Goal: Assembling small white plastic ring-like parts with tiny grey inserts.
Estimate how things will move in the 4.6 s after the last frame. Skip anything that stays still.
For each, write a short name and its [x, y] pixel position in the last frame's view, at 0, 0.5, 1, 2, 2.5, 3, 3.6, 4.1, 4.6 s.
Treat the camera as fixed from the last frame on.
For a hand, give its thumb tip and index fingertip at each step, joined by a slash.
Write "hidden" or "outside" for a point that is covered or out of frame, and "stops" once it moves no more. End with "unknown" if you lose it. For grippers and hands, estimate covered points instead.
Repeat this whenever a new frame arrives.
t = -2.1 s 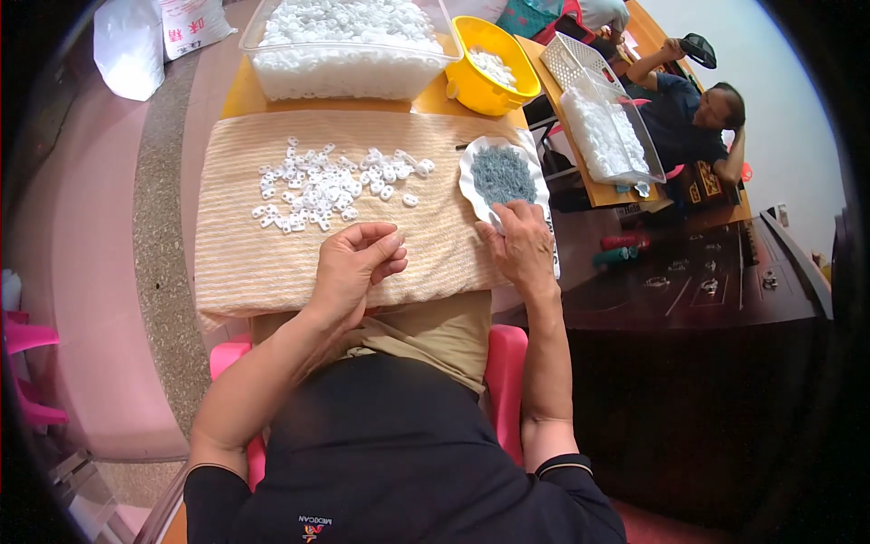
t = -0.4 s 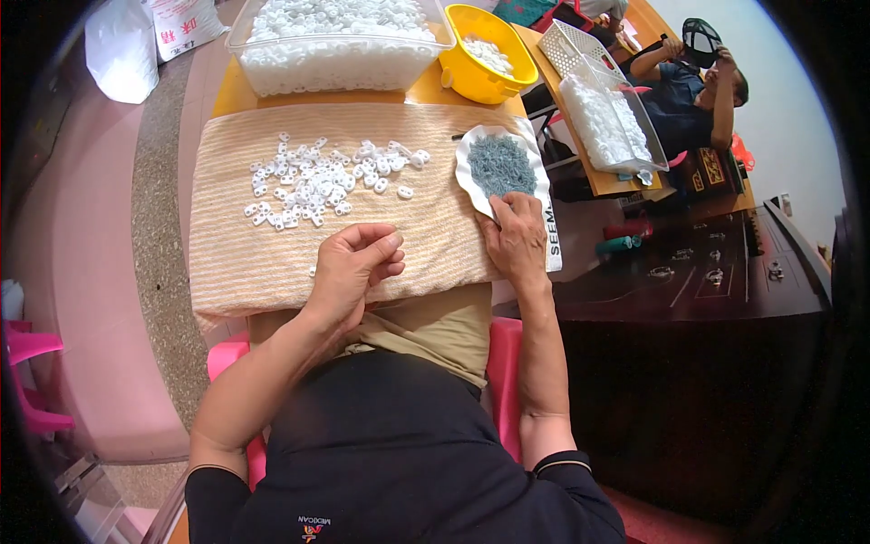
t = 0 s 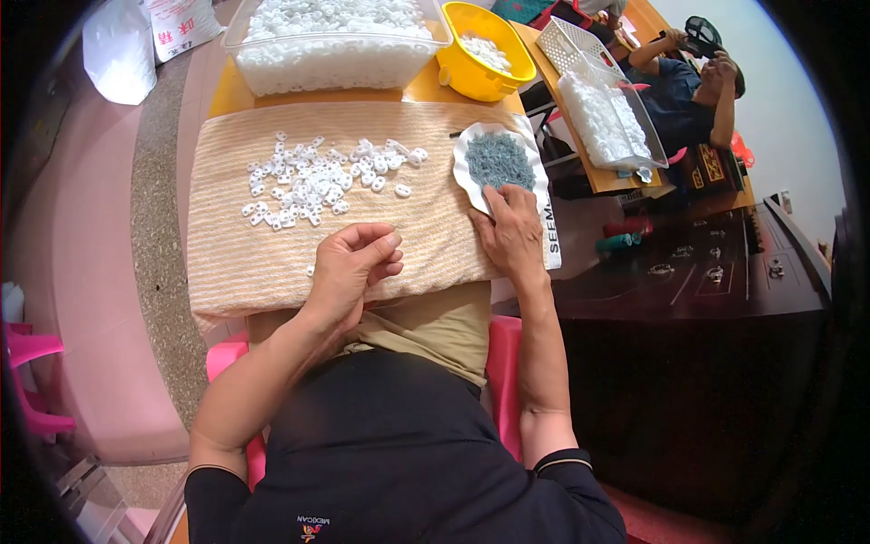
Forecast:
left hand: [393, 236]/[393, 233] [394, 237]/[394, 234] [393, 237]/[392, 234] [414, 258]/[419, 254] [414, 250]/[428, 263] [414, 251]/[420, 262] [413, 263]/[410, 257] [409, 257]/[408, 253] [407, 256]/[406, 251]
right hand: [480, 210]/[490, 188] [480, 212]/[490, 193] [483, 216]/[490, 205] [447, 239]/[449, 235] [426, 258]/[428, 252] [422, 256]/[422, 255] [426, 250]/[419, 258] [425, 250]/[417, 256] [422, 254]/[413, 253]

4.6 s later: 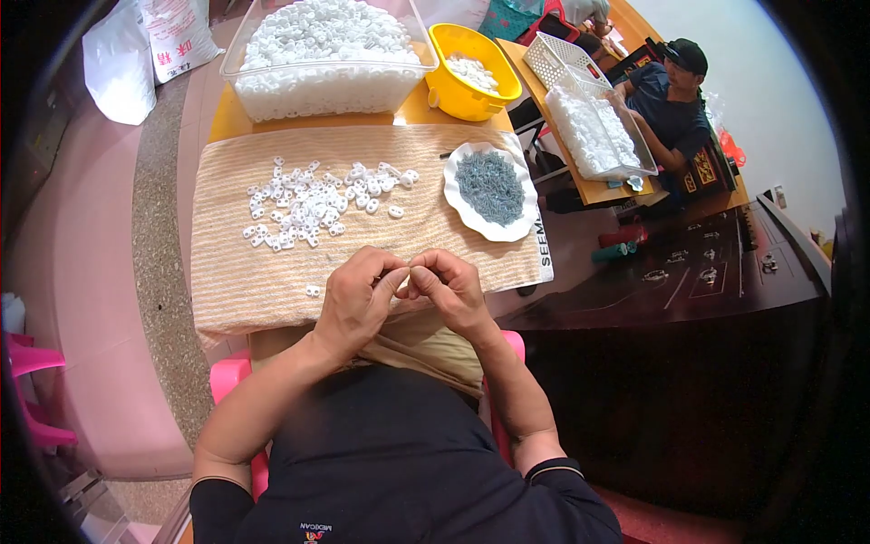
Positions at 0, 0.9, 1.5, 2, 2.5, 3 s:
right hand: [416, 271]/[408, 270] [413, 268]/[405, 274] [445, 246]/[448, 243] [428, 264]/[426, 250] [413, 269]/[409, 263] [415, 262]/[412, 260]

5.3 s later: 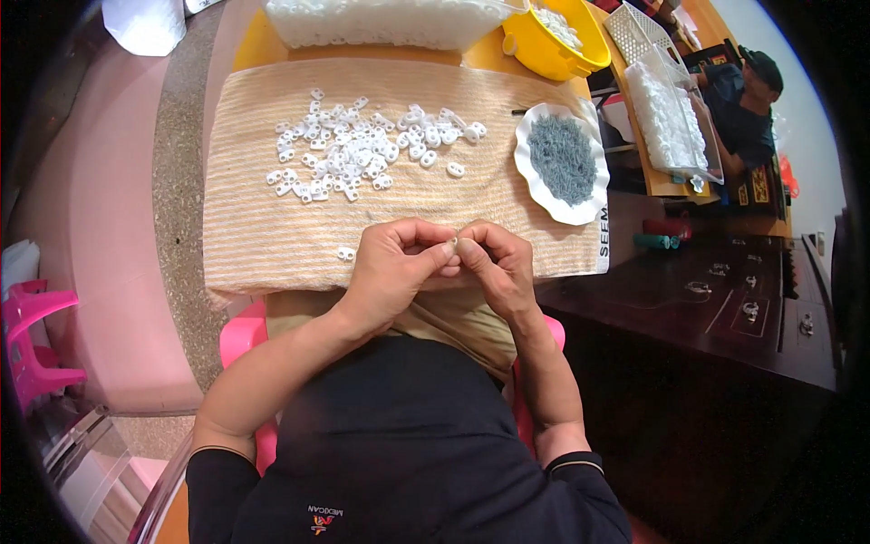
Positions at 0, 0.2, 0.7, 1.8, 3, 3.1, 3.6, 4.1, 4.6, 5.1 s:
white plastic two-hole part: [454, 246] [453, 240] [448, 228] [448, 224] [441, 218] stops
white plastic two-hole cap: [455, 169] [455, 169] [455, 169] hidden hidden [462, 196] [462, 202] [461, 207] [457, 211] [455, 215]
tiny grey insert: [455, 239] [455, 234] [455, 226] [455, 219] [449, 213] [449, 212] hidden hidden hidden hidden
left hand: [451, 245]/[453, 236] [450, 243]/[453, 234] [441, 227]/[443, 220] [440, 222]/[443, 216] [435, 217]/[436, 213] [431, 215]/[435, 211] unknown
right hand: [460, 243]/[455, 251] [461, 239]/[454, 247] [476, 215]/[473, 211] [456, 183]/[464, 177] [466, 196]/[461, 189] [467, 199]/[462, 192] [467, 208]/[461, 195] [465, 220]/[460, 193] [463, 225]/[454, 199] [461, 227]/[452, 201]

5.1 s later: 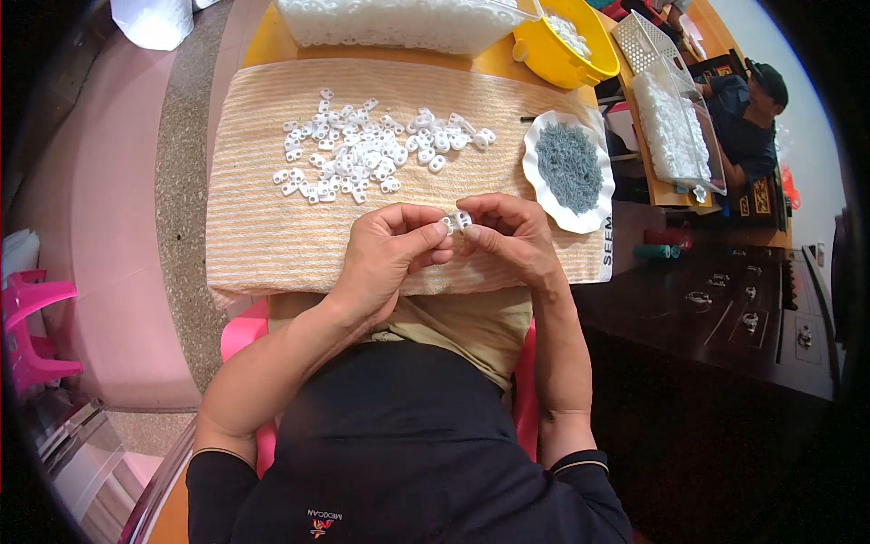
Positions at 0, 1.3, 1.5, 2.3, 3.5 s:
right hand: [468, 232]/[459, 206] [466, 236]/[453, 214] [470, 236]/[456, 214] [463, 243]/[452, 219] [462, 238]/[467, 222]

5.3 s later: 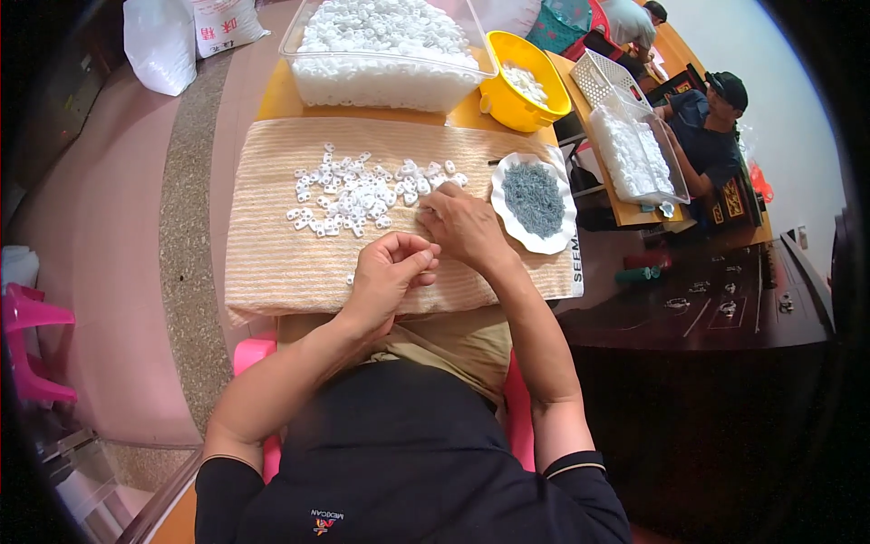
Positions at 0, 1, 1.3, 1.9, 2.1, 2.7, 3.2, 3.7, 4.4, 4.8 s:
white plastic two-hole part: hidden [361, 229] [362, 230] hidden hidden hidden [418, 243] [426, 251] stops
left hand: [429, 251]/[429, 247] [439, 267]/[437, 257] [436, 263]/[438, 259] [418, 240]/[421, 238] [425, 249]/[426, 241] [413, 246]/[416, 237] [413, 243]/[412, 233] [423, 253]/[422, 242] stops
right hand: [427, 214]/[430, 208] [368, 231]/[361, 222] [367, 228]/[362, 223] [428, 237]/[424, 231] [434, 243]/[427, 239] [427, 246]/[421, 241] [454, 256]/[456, 242] [505, 231]/[520, 213] stops

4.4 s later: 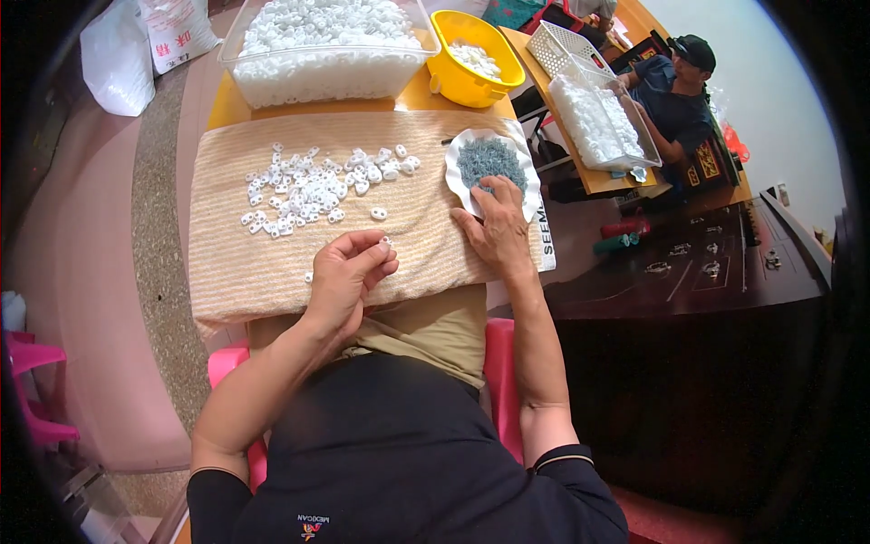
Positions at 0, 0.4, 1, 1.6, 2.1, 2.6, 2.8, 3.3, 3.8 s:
white plastic two-hole part: [386, 242] [387, 243] [389, 245] [391, 246] [398, 248] [401, 250] stops
left hand: [382, 246]/[381, 236] [384, 246]/[383, 237] [385, 249]/[384, 240] [386, 250]/[385, 242] [392, 250]/[394, 243] [396, 253]/[398, 247] stops
right hand: [460, 211]/[478, 191] [461, 208]/[476, 192] [460, 200]/[466, 191] [457, 198]/[461, 194] [417, 246]/[420, 241] [413, 255]/[414, 250] [415, 258]/[418, 254] [412, 261]/[411, 255] [418, 255]/[412, 251]

